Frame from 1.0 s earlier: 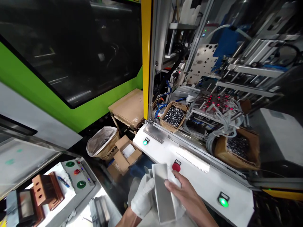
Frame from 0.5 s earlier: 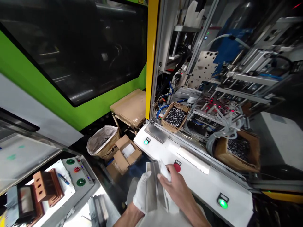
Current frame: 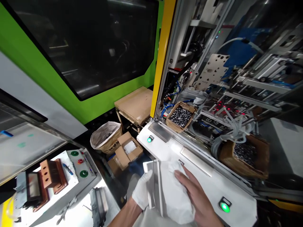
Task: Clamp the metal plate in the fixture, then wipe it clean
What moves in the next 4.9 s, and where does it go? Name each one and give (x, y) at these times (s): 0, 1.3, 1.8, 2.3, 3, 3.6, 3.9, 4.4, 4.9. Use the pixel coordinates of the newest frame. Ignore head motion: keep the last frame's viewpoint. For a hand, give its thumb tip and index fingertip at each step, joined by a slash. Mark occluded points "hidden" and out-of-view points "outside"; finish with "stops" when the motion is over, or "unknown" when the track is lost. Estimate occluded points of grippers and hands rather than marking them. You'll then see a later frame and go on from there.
stack of thin metal plates: (154, 186) (154, 185) (152, 183) (148, 187) (150, 185) (150, 188) (152, 187) (149, 183) (158, 173)
white wiping cloth: (176, 192) (174, 186) (166, 195) (175, 195) (168, 195) (171, 195) (176, 190) (160, 197) (189, 205)
left hand: (152, 171)/(163, 173) (155, 176)/(160, 172) (154, 181)/(158, 170) (151, 176)/(152, 168) unknown
right hand: (176, 170)/(176, 165) (170, 173)/(172, 159) (158, 180)/(158, 174) (180, 178)/(179, 167) (158, 184)/(157, 178) (160, 184)/(160, 174) (166, 178)/(166, 172) (153, 187)/(150, 180) (180, 178)/(177, 174)

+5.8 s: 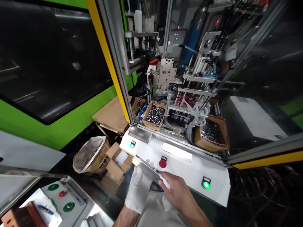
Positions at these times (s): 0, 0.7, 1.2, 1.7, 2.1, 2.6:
stack of thin metal plates: (149, 170) (153, 177) (155, 179) (161, 174) (174, 150) (173, 150)
white wiping cloth: (168, 197) (168, 193) (168, 191) (177, 194) (182, 158) (181, 157)
left hand: (138, 166)/(143, 158) (153, 170)/(143, 158) (160, 176)/(152, 166) (155, 178)/(145, 155) (139, 171)/(137, 161) (136, 175)/(134, 164)

